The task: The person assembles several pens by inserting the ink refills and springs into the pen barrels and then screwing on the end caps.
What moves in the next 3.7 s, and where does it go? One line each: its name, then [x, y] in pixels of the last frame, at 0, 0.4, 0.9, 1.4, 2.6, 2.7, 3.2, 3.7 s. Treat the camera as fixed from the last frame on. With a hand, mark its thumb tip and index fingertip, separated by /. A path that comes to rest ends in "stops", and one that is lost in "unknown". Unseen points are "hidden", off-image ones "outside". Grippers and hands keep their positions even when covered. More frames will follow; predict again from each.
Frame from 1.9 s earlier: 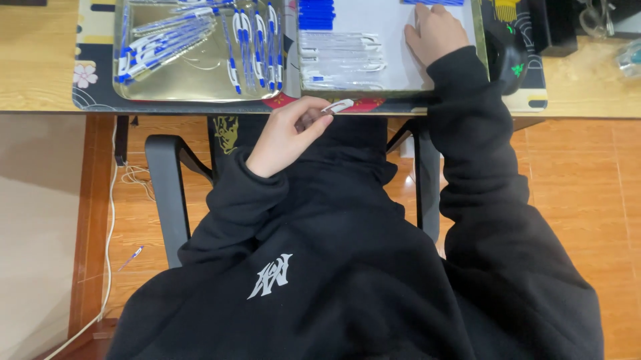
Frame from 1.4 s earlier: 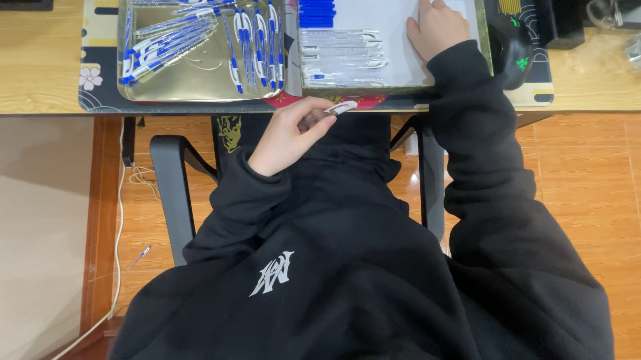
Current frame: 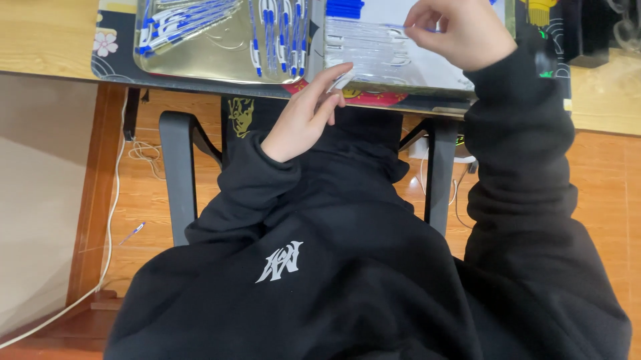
clear pen barrel with white clip: [335, 86] [338, 92] [342, 97] [340, 95] [342, 106] stops
blue ink refill: [411, 29] [379, 79] [382, 81] [387, 73] [403, 67] [397, 69] [398, 71] [400, 75]
left hand: [336, 95]/[349, 66] [340, 97]/[354, 76] [344, 101]/[359, 81] [342, 99]/[356, 80] [350, 109]/[360, 92] stops
right hand: [411, 31]/[412, 29] [382, 84]/[378, 79] [380, 89]/[373, 82] [383, 77]/[379, 75] [380, 79]/[382, 74] [377, 83]/[376, 79] stops

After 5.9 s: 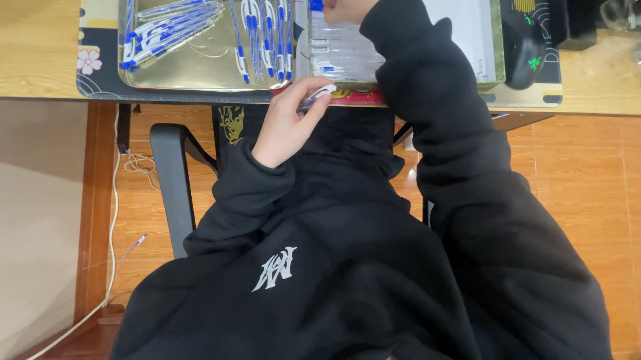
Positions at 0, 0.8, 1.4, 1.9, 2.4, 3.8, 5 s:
clear pen barrel with white clip: [314, 98] [314, 102] [312, 107] [312, 110] [315, 111] [306, 91] [304, 108]
blue pen end cap: hidden [358, 83] [350, 89] [347, 96] [344, 99] [361, 100] [352, 115]
left hand: [328, 97]/[333, 83] [326, 95]/[333, 89] [331, 102]/[334, 95] [331, 104]/[333, 101] [333, 106]/[334, 102] [289, 84]/[302, 81] [324, 106]/[337, 101]

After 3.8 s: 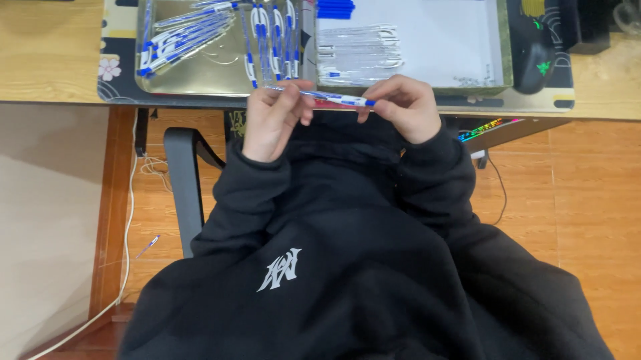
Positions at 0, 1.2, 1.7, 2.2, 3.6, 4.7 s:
clear pen barrel with white clip: [316, 94] [313, 111] [316, 111] [320, 114] [314, 116] [276, 61]
blue pen end cap: [370, 103] [361, 117] [364, 117] [371, 117] [363, 122] [295, 33]
left hand: [299, 87]/[311, 85] [333, 108]/[346, 103] [335, 112]/[347, 103] [342, 118]/[351, 105] [344, 124]/[356, 112] [276, 75]/[278, 54]
right hand: [370, 105]/[365, 96] [380, 107]/[349, 110] [375, 111]/[345, 112] [392, 107]/[350, 113] [381, 120]/[358, 128] [386, 83]/[361, 77]

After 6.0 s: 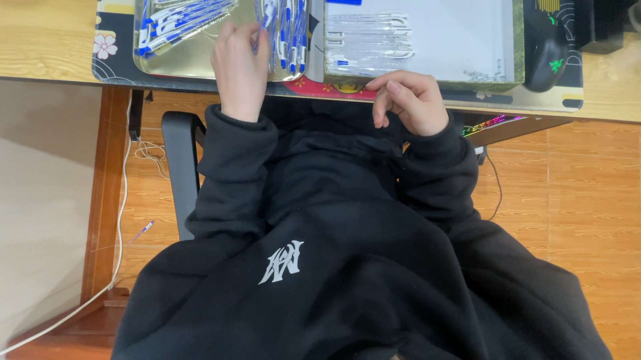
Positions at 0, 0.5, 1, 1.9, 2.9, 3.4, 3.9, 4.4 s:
clear pen barrel with white clip: [368, 64] [368, 64] [368, 64] [376, 69] [336, 72] [333, 64] [332, 73] [376, 114]
small metal spring: hidden hidden hidden hidden hidden hidden [459, 72] [402, 109]
left hand: [264, 32]/[259, 25] [275, 25]/[263, 12] [324, 28]/[325, 11] [373, 80]/[381, 63] [326, 91]/[337, 76] [320, 85]/[330, 70] [328, 87]/[345, 84] [363, 122]/[371, 112]
right hand: [387, 83]/[368, 88] [386, 84]/[366, 88] [433, 58]/[410, 73] [484, 39]/[483, 49] [509, 58]/[515, 61] [513, 47]/[522, 54] [463, 63]/[462, 61] [403, 111]/[406, 111]

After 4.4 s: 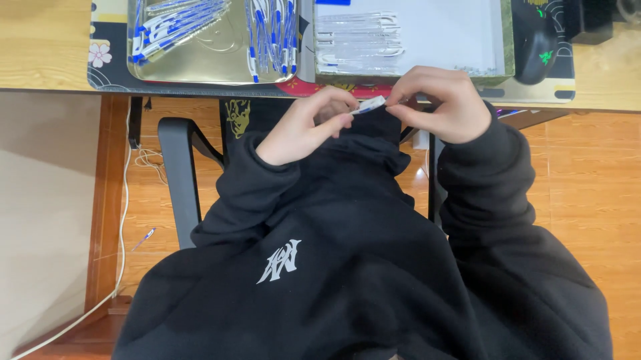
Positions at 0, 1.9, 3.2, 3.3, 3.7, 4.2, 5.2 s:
clear pen barrel with white clip: [359, 109] [353, 94] [353, 100] [350, 100] [339, 89] [334, 103] [331, 108]
blue ink refill: hidden hidden [447, 18] [444, 16] [414, 56] [454, 68] [388, 79]
left hand: [349, 118]/[357, 109] [344, 104]/[351, 95] [344, 108]/[357, 94] [342, 107]/[359, 88] [327, 104]/[351, 71] [344, 106]/[350, 90] [348, 109]/[351, 99]
right hand: [388, 106]/[390, 106] [450, 1]/[453, 6] [447, 28]/[456, 25] [446, 30]/[451, 27] [420, 57]/[416, 59] [440, 63]/[441, 45] [379, 83]/[380, 80]

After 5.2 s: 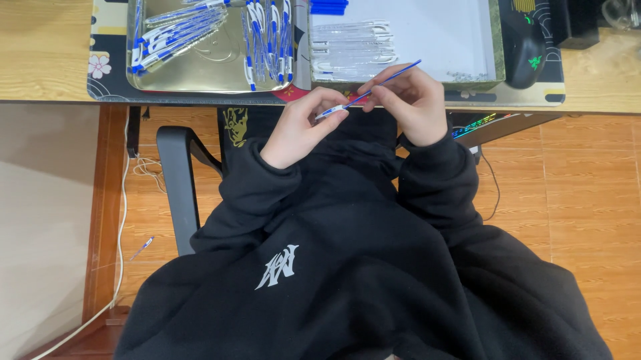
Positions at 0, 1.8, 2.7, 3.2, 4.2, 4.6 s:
clear pen barrel with white clip: [327, 112] [310, 100] [290, 87] stops
left hand: [345, 113]/[347, 103] [328, 94]/[330, 88] [306, 83]/[304, 72] [306, 81]/[305, 70] [309, 83]/[307, 73] [307, 82]/[309, 73]

